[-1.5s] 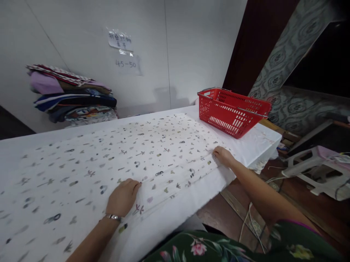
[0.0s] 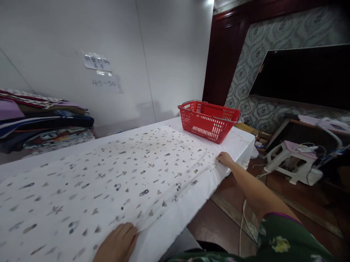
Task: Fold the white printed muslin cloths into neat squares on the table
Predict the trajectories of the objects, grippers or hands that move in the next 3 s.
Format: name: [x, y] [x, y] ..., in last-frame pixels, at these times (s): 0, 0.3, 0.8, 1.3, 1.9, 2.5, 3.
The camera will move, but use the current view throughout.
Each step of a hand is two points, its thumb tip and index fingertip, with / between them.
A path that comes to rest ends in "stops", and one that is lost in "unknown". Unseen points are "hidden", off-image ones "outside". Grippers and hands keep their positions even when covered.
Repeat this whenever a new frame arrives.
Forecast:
white printed muslin cloth: [109, 175] [110, 174] [110, 176] [110, 176] [102, 185] [119, 169] [122, 168]
left hand: [137, 235]/[137, 235] [139, 238]/[139, 233] [139, 237]/[141, 235] [138, 240]/[142, 239] [147, 205]/[149, 191] [187, 167]/[184, 160] [191, 170]/[188, 161]
right hand: [215, 156]/[218, 159] [216, 157]/[218, 159] [219, 154]/[220, 156] [222, 158]/[220, 157] stops

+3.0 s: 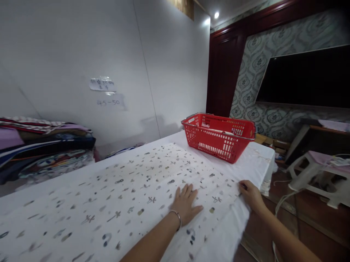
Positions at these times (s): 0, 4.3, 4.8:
white printed muslin cloth: [118, 204] [104, 244] outside
left hand: [204, 208]/[199, 190] outside unknown

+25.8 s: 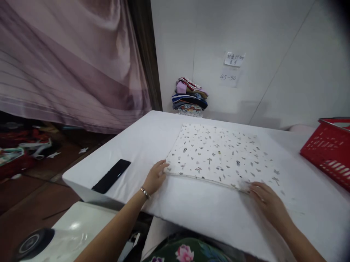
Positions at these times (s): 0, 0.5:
left hand: [164, 173]/[169, 165] [167, 173]/[164, 173]
right hand: [252, 192]/[248, 190] [181, 175]/[177, 175]

